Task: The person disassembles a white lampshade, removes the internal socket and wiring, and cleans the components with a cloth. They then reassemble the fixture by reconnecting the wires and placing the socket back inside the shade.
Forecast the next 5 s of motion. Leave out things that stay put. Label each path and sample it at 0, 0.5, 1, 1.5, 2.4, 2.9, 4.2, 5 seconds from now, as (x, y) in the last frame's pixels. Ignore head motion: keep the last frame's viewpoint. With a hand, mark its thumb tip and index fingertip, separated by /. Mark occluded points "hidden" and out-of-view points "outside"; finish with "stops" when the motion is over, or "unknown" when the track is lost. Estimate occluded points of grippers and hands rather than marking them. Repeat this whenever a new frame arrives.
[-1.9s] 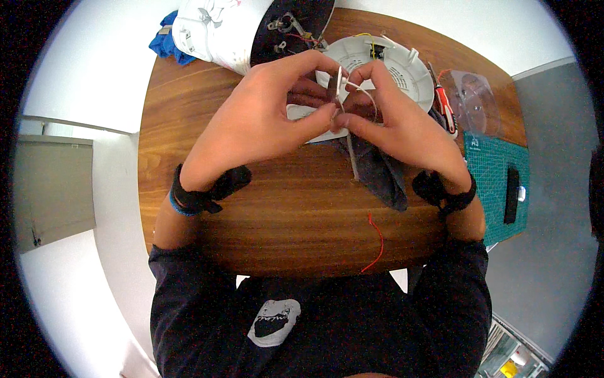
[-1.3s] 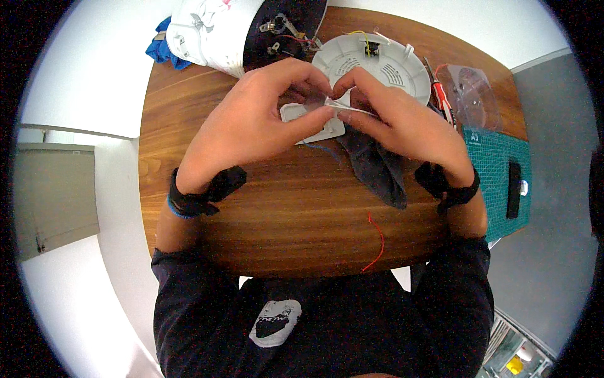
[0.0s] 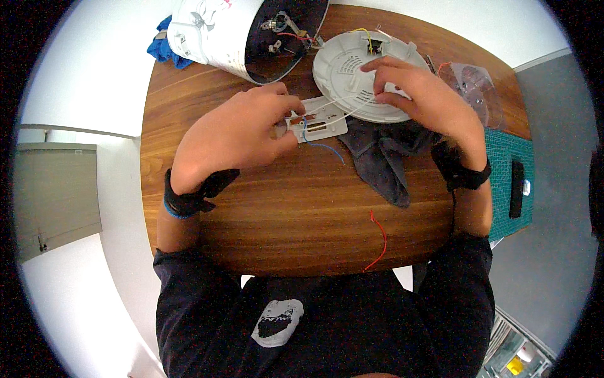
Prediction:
gray block with two white wires: (285, 126) (281, 132) (282, 133) (297, 143) (293, 169) (282, 176) (288, 173) (288, 173)
dark gray cloth: (382, 156) (382, 156) (382, 156) (382, 156) (382, 156) (382, 156) (390, 121) (426, 104)
small white plastic button: (355, 83) (359, 86) (363, 90) (367, 93) (364, 90) (336, 143) (372, 117) (381, 112)
left hand: (283, 130)/(298, 109) (281, 137)/(295, 116) (284, 136)/(298, 114) (297, 146)/(295, 123) (278, 159)/(294, 153) (273, 161)/(284, 163) (302, 140)/(314, 119) (311, 108)/(312, 75)
right hand: (380, 95)/(382, 86) (374, 103)/(375, 92) (369, 110)/(358, 95) (364, 104)/(350, 81) (369, 93)/(363, 80) (341, 149)/(340, 133) (374, 122)/(378, 109) (386, 111)/(388, 104)

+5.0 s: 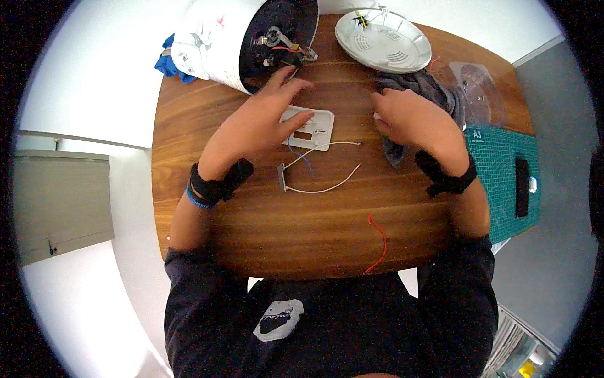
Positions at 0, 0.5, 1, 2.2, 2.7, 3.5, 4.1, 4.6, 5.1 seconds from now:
white control panel with blue wire: (310, 129) (310, 129) (310, 129) (309, 129) (322, 103) (336, 82) (346, 98) (318, 80) (312, 82)
metal switch lever assembly: (293, 46) (298, 44) (310, 51) (305, 57) stops
small white plastic button: (377, 116) (374, 118) hidden hidden hidden hidden hidden (337, 53) (333, 60)
left hand: (308, 116)/(307, 85) (325, 88)/(321, 63) (315, 72)/(290, 47) (309, 76)/(301, 45) (301, 74)/(302, 43) (307, 86)/(304, 44) (309, 85)/(299, 42) (316, 97)/(303, 46) (312, 91)/(304, 49)
right hand: (383, 115)/(385, 109) (378, 119)/(381, 110) (375, 118)/(378, 108) (347, 141)/(336, 129) (357, 104)/(351, 94) (359, 87)/(360, 75) (365, 104)/(363, 95) (341, 78)/(327, 67) (330, 82)/(316, 72)

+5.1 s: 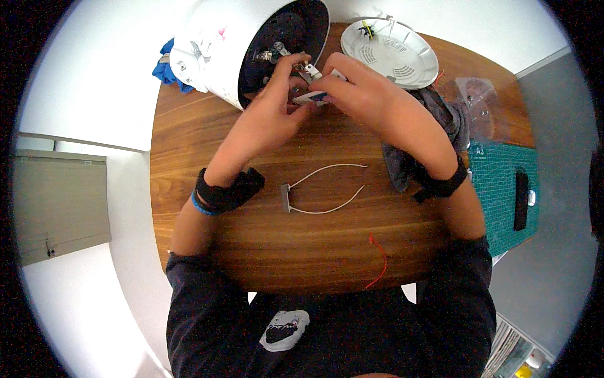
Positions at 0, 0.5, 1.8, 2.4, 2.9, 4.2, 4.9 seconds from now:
white control panel with blue wire: (313, 97) (330, 93) (318, 135) stops
small white plastic button: (337, 75) hidden hidden (344, 98) (336, 99) (329, 104) (322, 104)
left hand: (313, 106)/(306, 61) (307, 104)/(303, 62) (313, 94)/(306, 61) (313, 94)/(304, 62) (314, 100)/(309, 63) (324, 112)/(304, 55) (321, 115)/(308, 61)
right hand: (332, 98)/(319, 87) (337, 87)/(327, 69) (348, 144)/(331, 126) (351, 102)/(346, 85) (338, 99)/(338, 87) (332, 98)/(323, 86) (327, 110)/(317, 96)

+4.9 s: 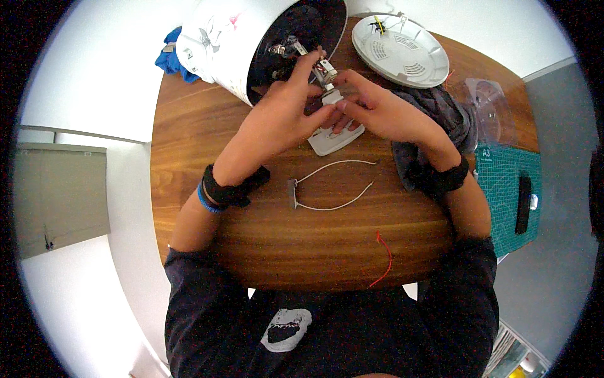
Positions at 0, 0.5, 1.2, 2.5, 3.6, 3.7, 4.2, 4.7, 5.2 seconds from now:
white floral appliance housing: (255, 45) (255, 45) (255, 45) (255, 45) (255, 45) (255, 45) (255, 45) (263, 42) (269, 42)
small white plastic button: (332, 97) (337, 104) (334, 104) (325, 108) (323, 111) (323, 111) (325, 111) (323, 113) (321, 114)
left hand: (331, 109)/(320, 53) (329, 111)/(321, 54) (324, 109)/(323, 54) (310, 109)/(307, 55) (310, 115)/(313, 55) (313, 119)/(313, 56) (316, 122)/(313, 58) (314, 123)/(319, 59) (310, 122)/(317, 63)
right hand: (337, 104)/(327, 89) (338, 103)/(329, 88) (340, 100)/(328, 88) (332, 116)/(327, 91) (331, 115)/(331, 95) (331, 115)/(333, 95) (332, 116)/(336, 97) (331, 118)/(336, 99) (329, 120)/(336, 102)

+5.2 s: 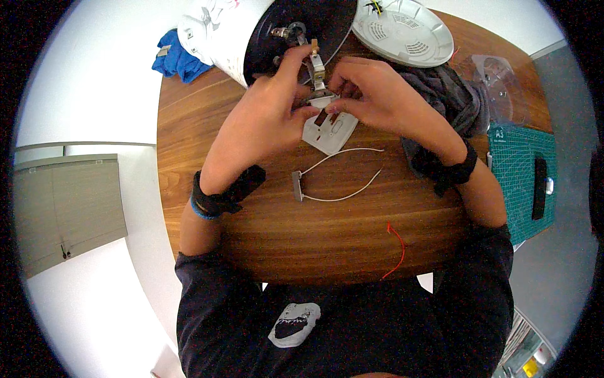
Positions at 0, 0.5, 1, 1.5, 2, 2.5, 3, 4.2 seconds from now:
white floral appliance housing: (260, 34) (263, 33) (264, 33) (255, 32) (240, 42) (230, 50) (210, 70) (209, 75)
metal switch lever assembly: (317, 65) (320, 66) (317, 70) (288, 82) (247, 100) (254, 82) (229, 104) (234, 134)
small white plastic button: (322, 102) (323, 101) (322, 107) (301, 116) (269, 127) (280, 98) (259, 109) (260, 133)
left hand: (311, 111)/(312, 50) (313, 111)/(315, 50) (316, 106)/(314, 57) (284, 118)/(289, 65) (258, 131)/(245, 79) (273, 102)/(241, 76) (254, 118)/(222, 99) (215, 136)/(223, 116)
right hand: (331, 107)/(337, 88) (333, 107)/(339, 88) (331, 103)/(337, 92) (343, 53)/(358, 26) (297, 58)/(289, 62) (288, 33)/(297, 7) (255, 87)/(275, 22) (261, 95)/(278, 30)

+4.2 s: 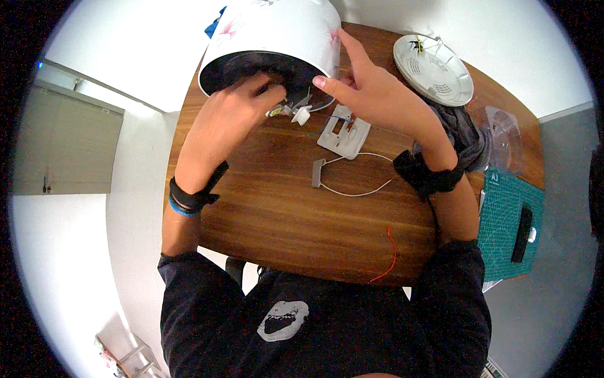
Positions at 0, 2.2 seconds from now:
white floral appliance housing: (271, 52) (242, 77)
small white plastic button: (302, 115) (223, 159)
left hand: (261, 105)/(275, 90) (225, 138)/(204, 96)
right hand: (317, 83)/(342, 38) (294, 48)/(287, 26)

